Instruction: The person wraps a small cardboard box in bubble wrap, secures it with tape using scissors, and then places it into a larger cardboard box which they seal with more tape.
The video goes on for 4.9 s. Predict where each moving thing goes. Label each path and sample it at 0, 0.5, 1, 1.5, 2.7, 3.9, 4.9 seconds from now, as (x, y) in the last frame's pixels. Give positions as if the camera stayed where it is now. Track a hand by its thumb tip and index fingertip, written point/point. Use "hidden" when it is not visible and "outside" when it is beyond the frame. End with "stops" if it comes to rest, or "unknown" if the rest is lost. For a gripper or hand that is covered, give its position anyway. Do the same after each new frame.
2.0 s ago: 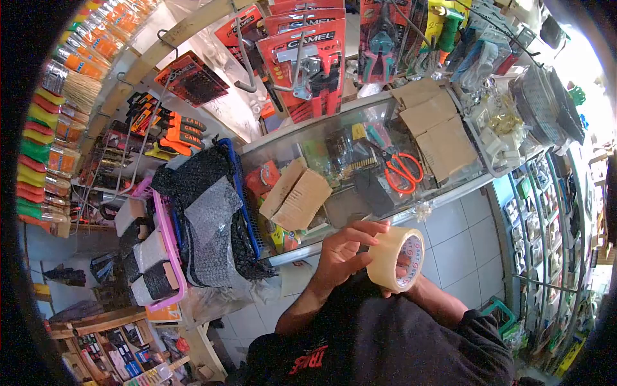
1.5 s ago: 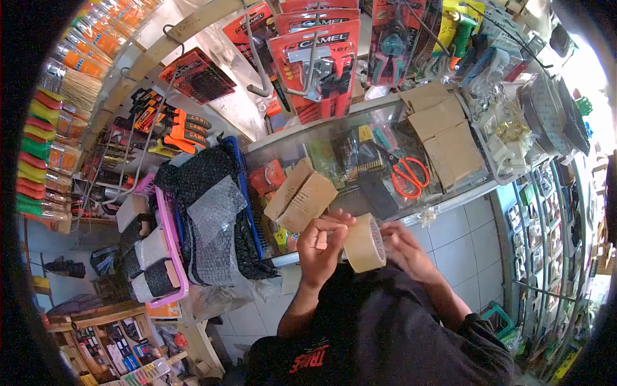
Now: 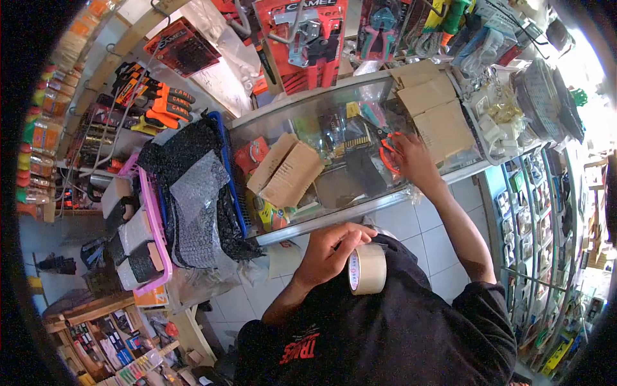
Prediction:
roll of clear tape: (367, 269) (367, 271) (374, 271) (374, 278) (369, 282) (371, 266) (343, 176)
orange-handled scissors: (386, 144) (384, 146) (434, 244) (431, 250) (415, 256) (436, 175) (389, 147)
left hand: (358, 233)/(369, 237) (364, 243)/(363, 241) (375, 243)/(371, 245) (375, 251)/(372, 250) (369, 254)/(368, 253) (375, 288)/(364, 217) (343, 257)/(358, 193)
right hand: (395, 153)/(397, 140) (393, 153)/(393, 129) (445, 274)/(433, 224) (438, 286)/(437, 231) (429, 276)/(417, 241) (434, 194)/(439, 168) (387, 167)/(381, 150)

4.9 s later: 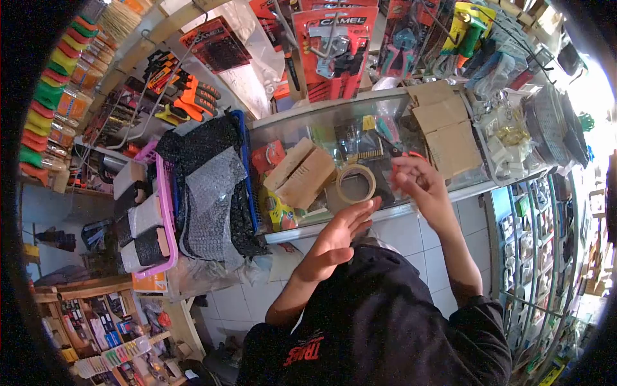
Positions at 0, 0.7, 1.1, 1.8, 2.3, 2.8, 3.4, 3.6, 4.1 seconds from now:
small cardboard box: (300, 174) (300, 174) (300, 174) (301, 172) (302, 215) (304, 219) stops
cut strip of clear tape: (386, 207) (367, 208) (379, 202) (341, 178) (321, 200) (320, 206) stops
left hand: (351, 254)/(370, 199) (353, 278)/(367, 211) (345, 222)/(319, 173) (312, 192)/(309, 156) (303, 238)/(313, 205) (303, 246)/(315, 212) (308, 248)/(314, 214) stops
right hand: (398, 178)/(393, 161) (374, 216)/(379, 190) (385, 202)/(401, 185) (351, 179)/(360, 162) (327, 214)/(344, 194) (325, 228)/(344, 207) (322, 232)/(338, 212) (324, 229)/(342, 207) (341, 223)/(351, 196)

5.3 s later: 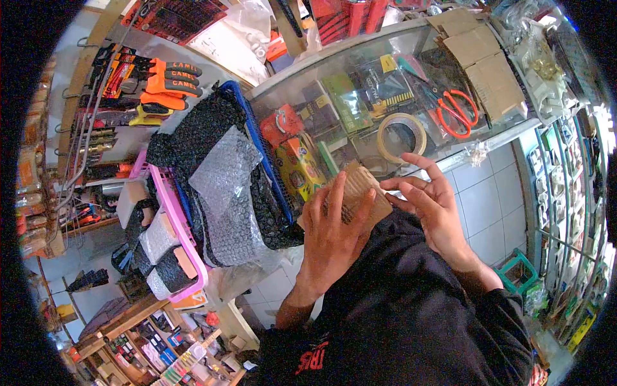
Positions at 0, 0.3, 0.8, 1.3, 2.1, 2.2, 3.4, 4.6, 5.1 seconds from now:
small cardboard box: (352, 200) (352, 199) (354, 200) (353, 199) (352, 213) (348, 215) (341, 215) (317, 229) (327, 239)
left hand: (363, 227)/(374, 190) (363, 227)/(374, 188) (363, 227)/(376, 189) (363, 231)/(369, 193) (362, 245)/(362, 235) (360, 246)/(362, 241) (358, 248)/(368, 250) (347, 262)/(362, 266) (356, 275)/(368, 288)
right hand: (405, 184)/(404, 155) (401, 180)/(400, 153) (380, 186)/(383, 184) (371, 192)/(372, 186) (368, 212)/(371, 175) (370, 219)/(376, 173) (371, 239)/(374, 160) (365, 288)/(370, 129) (383, 308)/(395, 140)

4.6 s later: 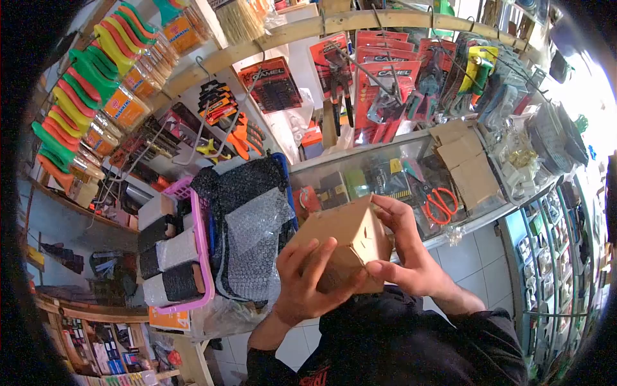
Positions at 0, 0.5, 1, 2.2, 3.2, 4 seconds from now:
small cardboard box: (342, 243) (349, 245) (386, 254) (388, 262) (388, 256) (396, 256)
left hand: (352, 277)/(364, 269) (358, 283)/(368, 274) (381, 296)/(397, 287) (378, 293)/(361, 271) (384, 297)/(390, 284) (397, 296)/(413, 291)
right hand: (367, 269)/(377, 196) (378, 275)/(388, 202) (411, 282)/(422, 217) (412, 295)/(432, 243) (427, 286)/(442, 255) (412, 307)/(416, 286)

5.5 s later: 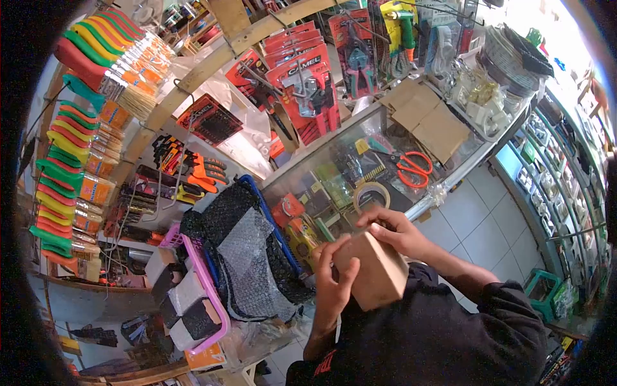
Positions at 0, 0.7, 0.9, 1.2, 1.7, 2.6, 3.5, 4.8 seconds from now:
small cardboard box: (371, 269) (373, 279) (378, 280) (378, 280) (365, 280) (362, 279) (367, 285) (370, 283)
left hand: (360, 261)/(346, 238) (357, 273)/(347, 259) (369, 270)/(359, 254) (364, 268)/(357, 256) (346, 264)/(346, 257) (338, 256)/(340, 257) (342, 262)/(344, 261) (344, 263)/(343, 260)
right hand: (369, 229)/(358, 226) (389, 266)/(374, 239) (382, 270)/(371, 239) (381, 269)/(368, 239) (366, 269)/(356, 243) (360, 264)/(357, 242) (364, 265)/(360, 252) (358, 282)/(360, 251)

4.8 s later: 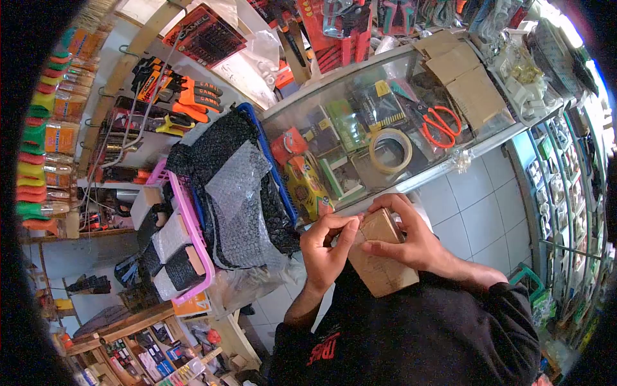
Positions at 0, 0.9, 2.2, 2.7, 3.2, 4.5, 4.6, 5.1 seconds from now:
small cardboard box: (380, 253) (376, 252) (377, 251) (386, 253) (419, 256) (513, 241) (513, 244) (512, 264)
left hand: (353, 223)/(352, 218) (347, 219)/(348, 217) (378, 245)/(347, 211) (381, 243)/(348, 208) (418, 223)/(411, 213) (510, 260)/(492, 224) (507, 266)/(500, 233) (507, 291)/(518, 268)
right hand: (367, 249)/(374, 210) (363, 248)/(368, 212) (377, 254)/(378, 250) (387, 254)/(385, 247) (452, 230)/(423, 190) (514, 254)/(530, 221) (512, 259)/(531, 225) (513, 282)/(531, 244)

